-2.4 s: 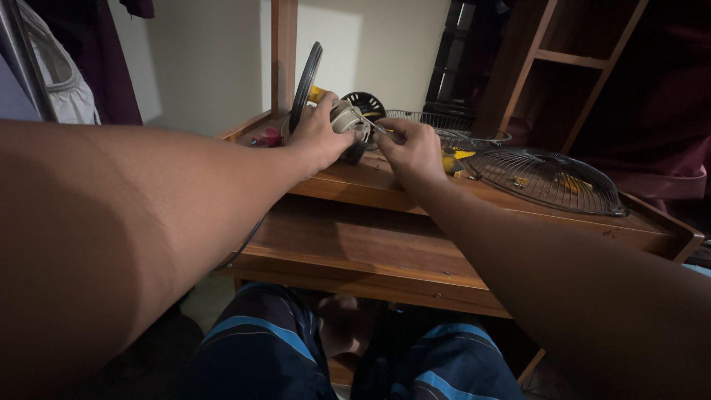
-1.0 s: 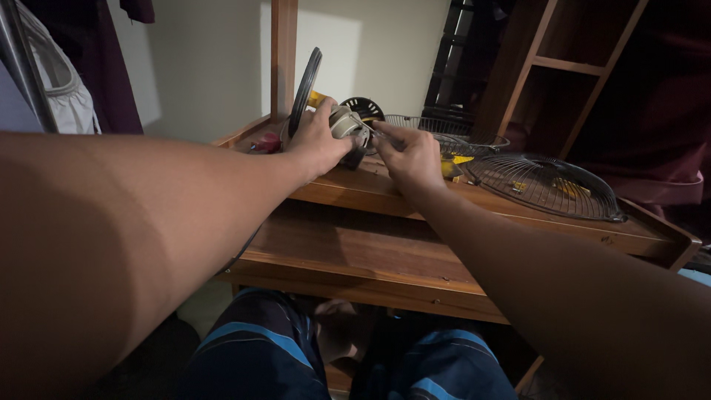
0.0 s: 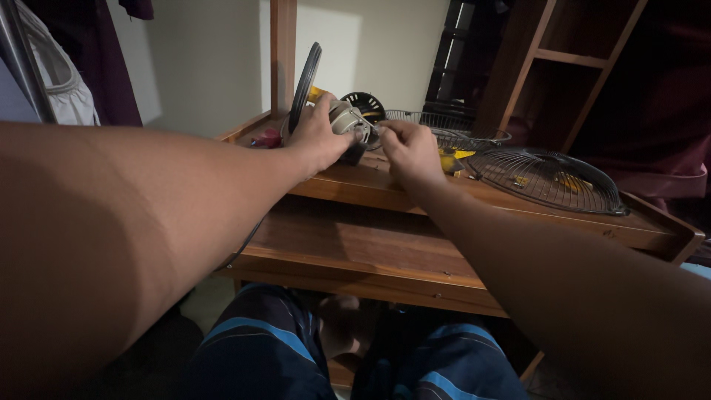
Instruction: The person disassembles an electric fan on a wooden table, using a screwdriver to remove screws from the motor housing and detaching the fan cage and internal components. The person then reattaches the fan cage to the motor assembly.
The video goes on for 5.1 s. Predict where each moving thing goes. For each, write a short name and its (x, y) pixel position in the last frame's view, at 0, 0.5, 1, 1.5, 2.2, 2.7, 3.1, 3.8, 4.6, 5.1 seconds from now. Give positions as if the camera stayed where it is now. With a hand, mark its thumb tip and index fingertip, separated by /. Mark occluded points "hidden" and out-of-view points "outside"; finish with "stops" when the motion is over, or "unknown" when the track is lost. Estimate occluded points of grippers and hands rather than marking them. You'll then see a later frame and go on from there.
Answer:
clear-handled screwdriver: (377, 128) (377, 129) (382, 131) (379, 132) (383, 126) (383, 126) (385, 127) (383, 126) (392, 132) (387, 130)
left hand: (361, 135)/(334, 97) (355, 136)/(331, 101) (358, 127)/(324, 105) (360, 136)/(327, 108) (359, 133)/(321, 116) (363, 135)/(328, 110) (362, 136)/(326, 110) (360, 137)/(327, 107) stops
right hand: (382, 129)/(376, 129) (375, 135)/(374, 116) (383, 136)/(379, 139) (387, 137)/(382, 139) (387, 124)/(383, 122) (389, 124)/(383, 125) (392, 124)/(384, 125) (384, 131)/(383, 120) (384, 136)/(382, 119) (400, 131)/(393, 136)

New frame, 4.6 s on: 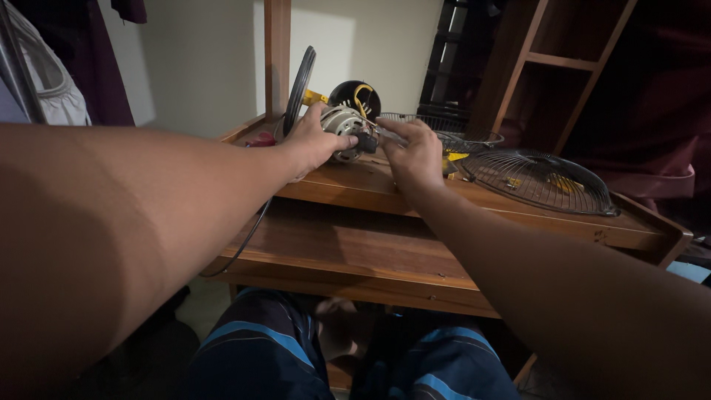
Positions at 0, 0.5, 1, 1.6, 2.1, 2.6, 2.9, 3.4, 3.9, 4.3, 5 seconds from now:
right hand: (379, 137)/(378, 120) (395, 133)/(388, 138) (386, 132)/(386, 122) (376, 137)/(380, 121) (388, 132)/(389, 139) (381, 135)/(384, 128) (382, 132)/(380, 130) (381, 132)/(383, 132) (388, 130)/(388, 129) (384, 128)/(385, 135) (385, 139)/(388, 126)

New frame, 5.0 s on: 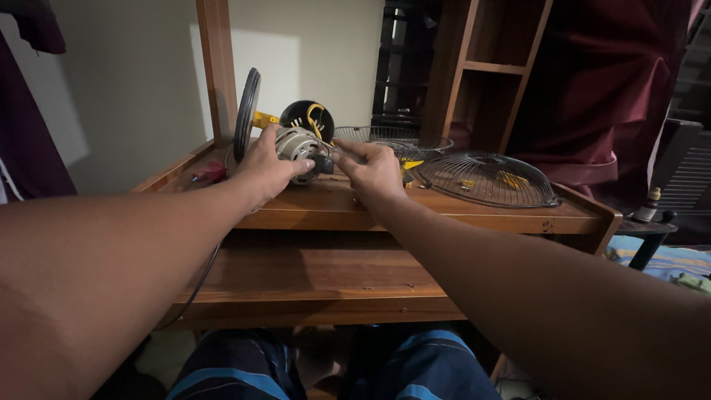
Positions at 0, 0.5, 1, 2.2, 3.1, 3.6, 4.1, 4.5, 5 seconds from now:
right hand: (336, 159)/(338, 145) (339, 154)/(338, 155) (340, 148)/(341, 170) (337, 156)/(340, 142) (333, 154)/(336, 141) (337, 152)/(336, 149) (342, 145)/(343, 170) (340, 155)/(341, 148) (342, 149)/(337, 163)

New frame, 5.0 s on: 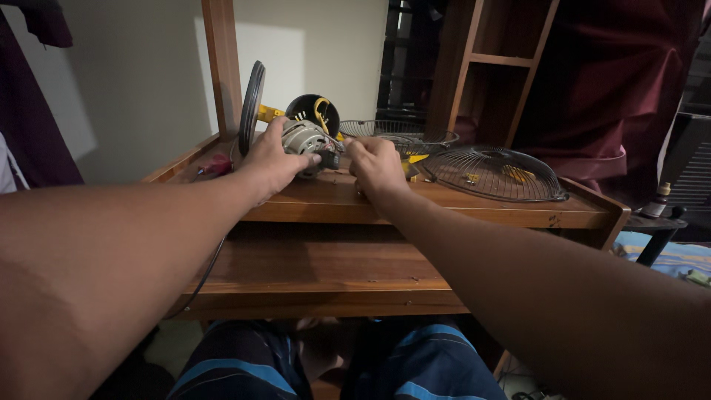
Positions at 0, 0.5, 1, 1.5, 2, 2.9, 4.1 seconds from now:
black motor housing: (312, 117) (312, 117) (310, 116) (305, 115) (299, 113) stops
left hand: (318, 160)/(282, 117) (317, 160)/(281, 119) (316, 158)/(282, 118) (306, 152)/(273, 126) (310, 153)/(271, 129) (312, 163)/(278, 131) (305, 163)/(290, 124)
right hand: (346, 141)/(341, 155) (336, 143)/(341, 146) (341, 146)/(342, 140) (339, 151)/(339, 145) (330, 146)/(334, 146) (346, 151)/(346, 149) (347, 146)/(347, 158)

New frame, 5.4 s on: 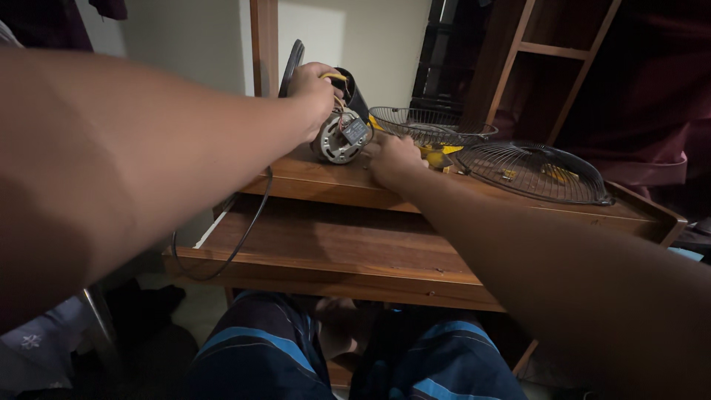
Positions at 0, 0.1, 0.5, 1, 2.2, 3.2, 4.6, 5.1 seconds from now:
clear-handled screwdriver: (370, 151) (370, 150) (375, 166) stops
black motor housing: (348, 92) (348, 92) (331, 89) (329, 85) (335, 91) stops
left hand: (325, 75)/(341, 74) (325, 81)/(340, 80) (316, 80)/(327, 89) (316, 79)/(331, 75) (341, 77)/(344, 81) (332, 80)/(335, 65) (333, 71)/(329, 62) (323, 70)/(326, 70)
right hand: (371, 157)/(377, 137) (373, 160)/(373, 136) (365, 108)/(357, 102) (347, 94)/(349, 96) (350, 86)/(350, 89) (344, 80)/(340, 78) (347, 82)/(348, 84) (356, 100)/(350, 111)

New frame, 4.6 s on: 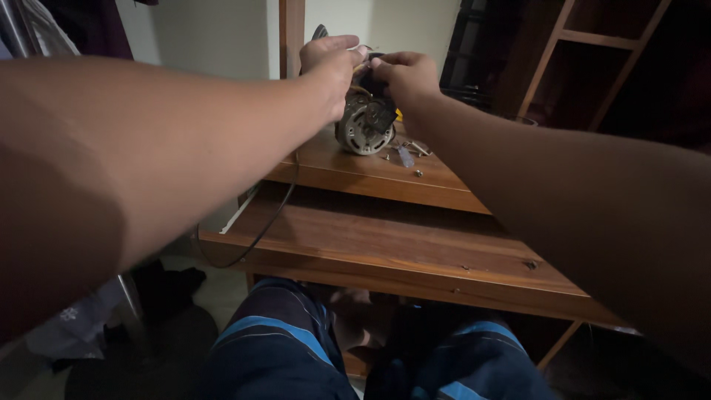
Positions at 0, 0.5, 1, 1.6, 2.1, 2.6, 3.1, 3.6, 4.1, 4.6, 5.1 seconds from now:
silver fan motor: (364, 124) (365, 121) (362, 119) (378, 120) (377, 116) (368, 116) (361, 116) (357, 119) stops
left hand: (361, 53)/(357, 44) (350, 52)/(353, 52) (337, 75)/(341, 94) (350, 99)/(348, 102) (368, 110)/(358, 93) (364, 121)/(357, 84) (359, 121)/(345, 87) (349, 90)/(348, 90) (373, 110)/(352, 100) (365, 83)/(336, 88) (377, 111)/(353, 86)
right hand: (375, 65)/(376, 67) (384, 84)/(378, 96) (344, 121)/(391, 95) (402, 107)/(402, 98) (407, 95)/(398, 117) (373, 108)/(381, 109) (399, 149)/(385, 141) (414, 122)/(420, 126) (463, 137)/(464, 131) (446, 134)/(453, 123) (384, 96)/(398, 69)

